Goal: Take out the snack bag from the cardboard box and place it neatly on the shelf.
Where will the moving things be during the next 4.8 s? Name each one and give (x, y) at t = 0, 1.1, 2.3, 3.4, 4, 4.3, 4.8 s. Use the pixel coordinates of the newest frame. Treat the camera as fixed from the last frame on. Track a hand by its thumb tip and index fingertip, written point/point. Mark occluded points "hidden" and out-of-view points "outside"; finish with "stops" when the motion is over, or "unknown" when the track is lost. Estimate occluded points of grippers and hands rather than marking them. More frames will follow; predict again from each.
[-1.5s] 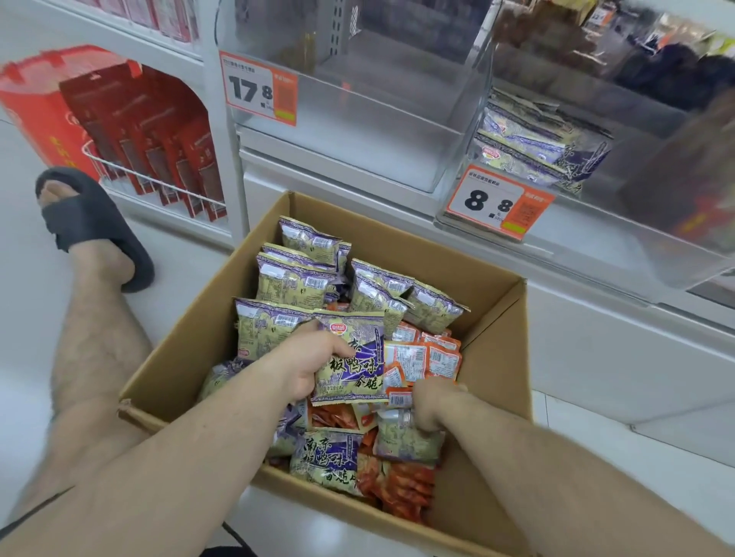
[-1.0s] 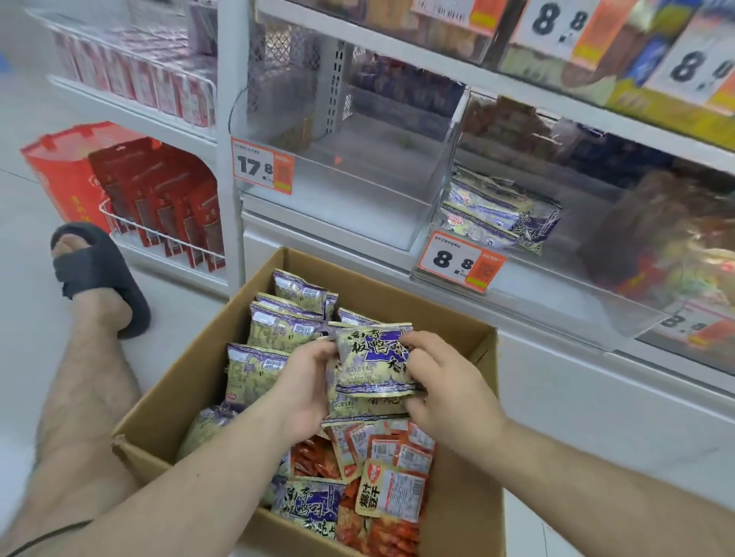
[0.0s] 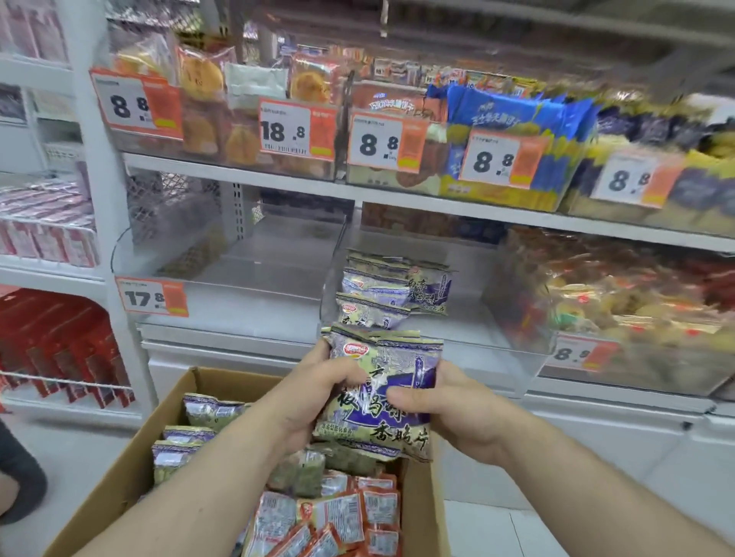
purple and gold snack bag: (380, 393) (437, 301) (433, 307) stops
purple and gold snack bag: (298, 463) (298, 463) (298, 463) (289, 506) (285, 516) (306, 525) hidden
purple and gold snack bag: (350, 459) (350, 459) (350, 459) (343, 448) (333, 458) (299, 474) (300, 466)
left hand: (367, 384)/(370, 347) (392, 335)/(385, 327) (279, 451)/(282, 439) (288, 477)/(276, 493) (273, 467)/(245, 477) (259, 457)/(283, 465) (302, 482)/(256, 426)
right hand: (385, 403)/(370, 371) (421, 310)/(439, 311) (344, 431)/(343, 429) (363, 462)/(363, 442) (359, 451)/(352, 438) (339, 499)/(322, 481) (331, 513)/(343, 436)

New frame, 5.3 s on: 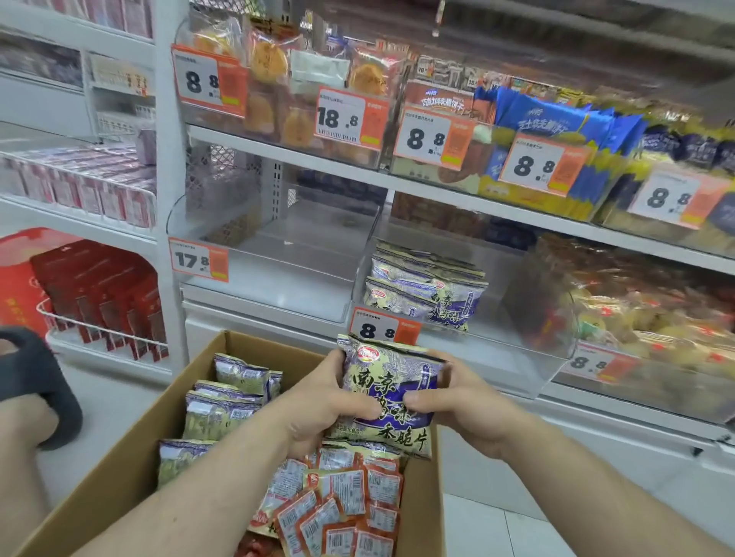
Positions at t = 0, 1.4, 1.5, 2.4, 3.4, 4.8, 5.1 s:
purple and gold snack bag: (388, 396) (454, 319) (454, 325) (460, 325) stops
purple and gold snack bag: (286, 403) (286, 403) (286, 403) (286, 403) (246, 440) (255, 463) hidden
purple and gold snack bag: hidden hidden hidden hidden hidden (273, 412) (297, 407)
left hand: (382, 420)/(377, 366) (417, 332)/(411, 321) (416, 334)/(412, 322) (264, 393)/(276, 371) (271, 412)/(282, 441) (247, 382)/(274, 391) (305, 404)/(294, 384)
right hand: (397, 411)/(392, 364) (446, 328)/(460, 329) (444, 334)/(457, 341) (348, 351)/(360, 356) (290, 467)/(278, 415) (314, 453)/(310, 413) (362, 453)/(325, 417)

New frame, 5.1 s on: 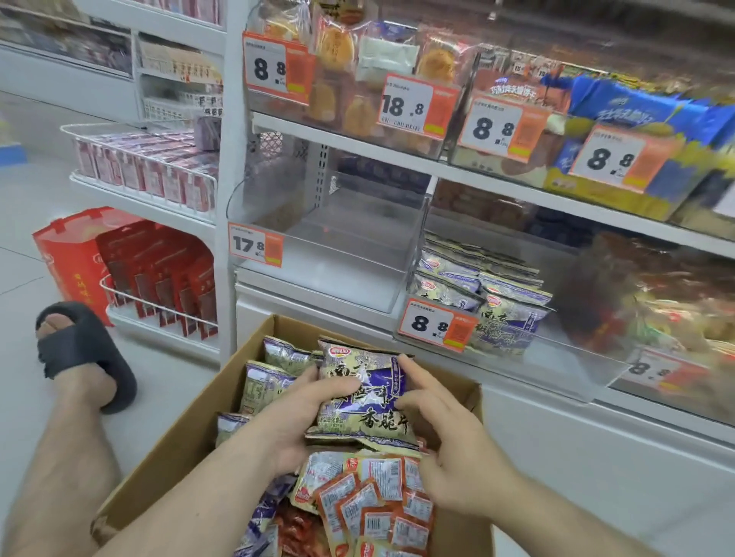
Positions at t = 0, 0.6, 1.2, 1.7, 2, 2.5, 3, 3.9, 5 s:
purple and gold snack bag: (365, 394) (508, 374) (598, 329) (559, 266) (535, 263) (548, 275) (541, 276) (552, 293) hidden
purple and gold snack bag: hidden hidden hidden hidden hidden hidden hidden (248, 429) (287, 425)
left hand: (367, 391)/(351, 371) (497, 380)/(483, 333) (598, 348)/(596, 277) (513, 333)/(495, 327) (512, 333)/(495, 328) (514, 333)/(495, 328) (513, 334)/(494, 329) (351, 378)/(357, 378) (284, 413)/(296, 423)
right hand: (421, 443)/(389, 405) (503, 391)/(545, 294) (582, 371)/(587, 313) (597, 294)/(594, 248) (564, 269)/(559, 240) (541, 303)/(558, 270) (548, 295)/(545, 288) (418, 346)/(402, 345) (315, 458)/(308, 434)

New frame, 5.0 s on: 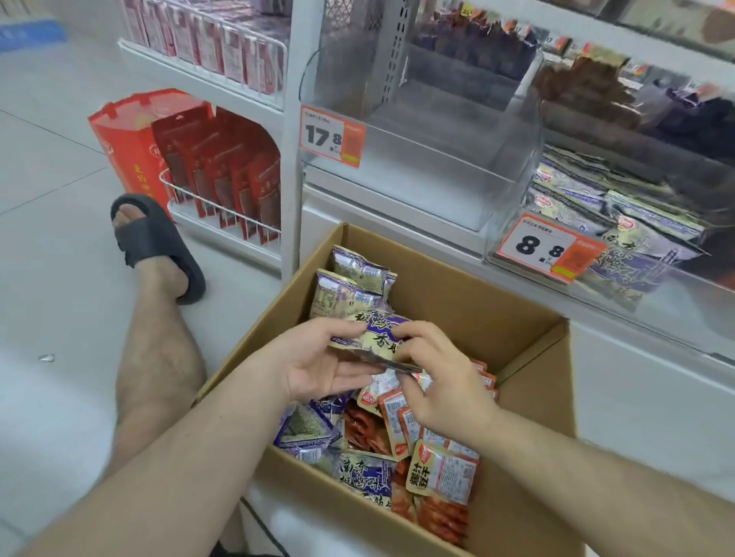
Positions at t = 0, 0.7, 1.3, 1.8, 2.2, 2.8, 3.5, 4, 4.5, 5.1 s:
purple and gold snack bag: (377, 340) (361, 323) (413, 313) hidden hidden hidden hidden hidden hidden hidden
purple and gold snack bag: (366, 478) (373, 472) (465, 344) (523, 338) (601, 329) outside (732, 235) (689, 248) (690, 248) (718, 250)
left hand: (368, 327)/(378, 338) (345, 342)/(336, 315) (419, 353)/(420, 321) (497, 355)/(510, 312) (573, 367)/(576, 287) outside (636, 268)/(641, 245) (627, 270)/(638, 250) (625, 271)/(635, 256) (413, 315)/(423, 308)
right hand: (401, 374)/(396, 351) (376, 461)/(391, 456) (473, 346)/(465, 329) (519, 331)/(522, 303) (580, 362)/(622, 239) outside (730, 248)/(719, 208) (679, 276)/(697, 231) (679, 265)/(708, 238) (511, 300)/(504, 303)

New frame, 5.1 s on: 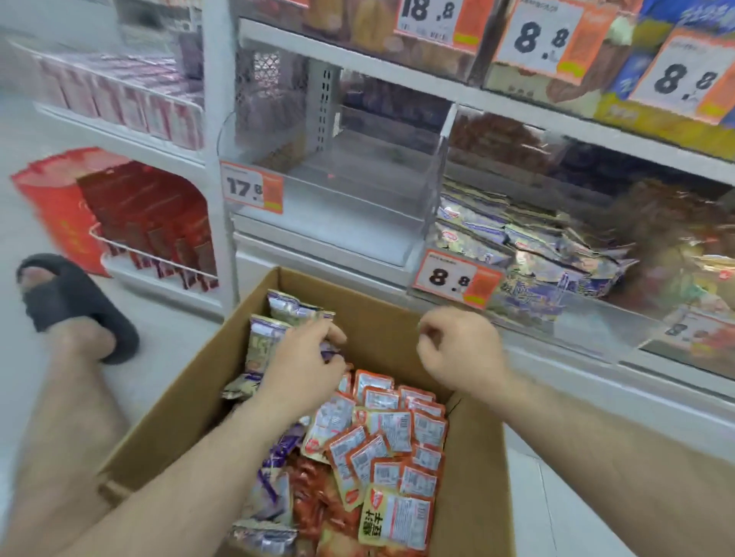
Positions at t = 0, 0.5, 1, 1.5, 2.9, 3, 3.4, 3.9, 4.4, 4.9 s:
purple and gold snack bag: (268, 345) (277, 348) (291, 389) (268, 392) hidden hidden hidden hidden hidden hidden
purple and gold snack bag: (299, 309) (299, 309) (299, 309) (291, 319) (517, 359) (541, 362) (626, 351) (624, 263) (604, 293) (596, 309)
left hand: (338, 355)/(345, 346) (267, 388)/(268, 378) (289, 373)/(296, 386) (269, 393)/(266, 374) (512, 403)/(521, 317) (536, 409)/(545, 315) (604, 371)/(589, 269) (534, 330)/(560, 267) stops
right hand: (425, 331)/(422, 334) (283, 341)/(300, 341) (335, 419)/(314, 398) (298, 327)/(314, 317) (503, 417)/(501, 283) (524, 419)/(514, 288) (617, 388)/(620, 325) (639, 254)/(626, 235) (612, 316)/(595, 275) (601, 303)/(603, 286)

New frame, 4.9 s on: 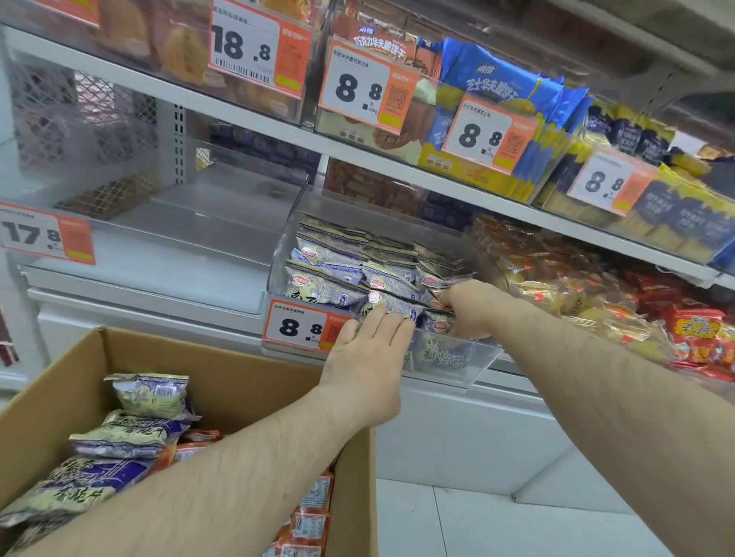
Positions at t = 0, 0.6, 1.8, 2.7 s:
purple and gold snack bag: (129, 436) hidden (100, 427) (130, 404)
purple and gold snack bag: (153, 395) hidden (156, 427) (246, 389)
left hand: (390, 372)/(410, 306) (136, 449)/(161, 387) (79, 417)/(69, 389) (135, 302)/(137, 320)
right hand: (451, 333)/(452, 317) (241, 387)/(237, 390) (172, 414)/(177, 417) (243, 392)/(256, 368)

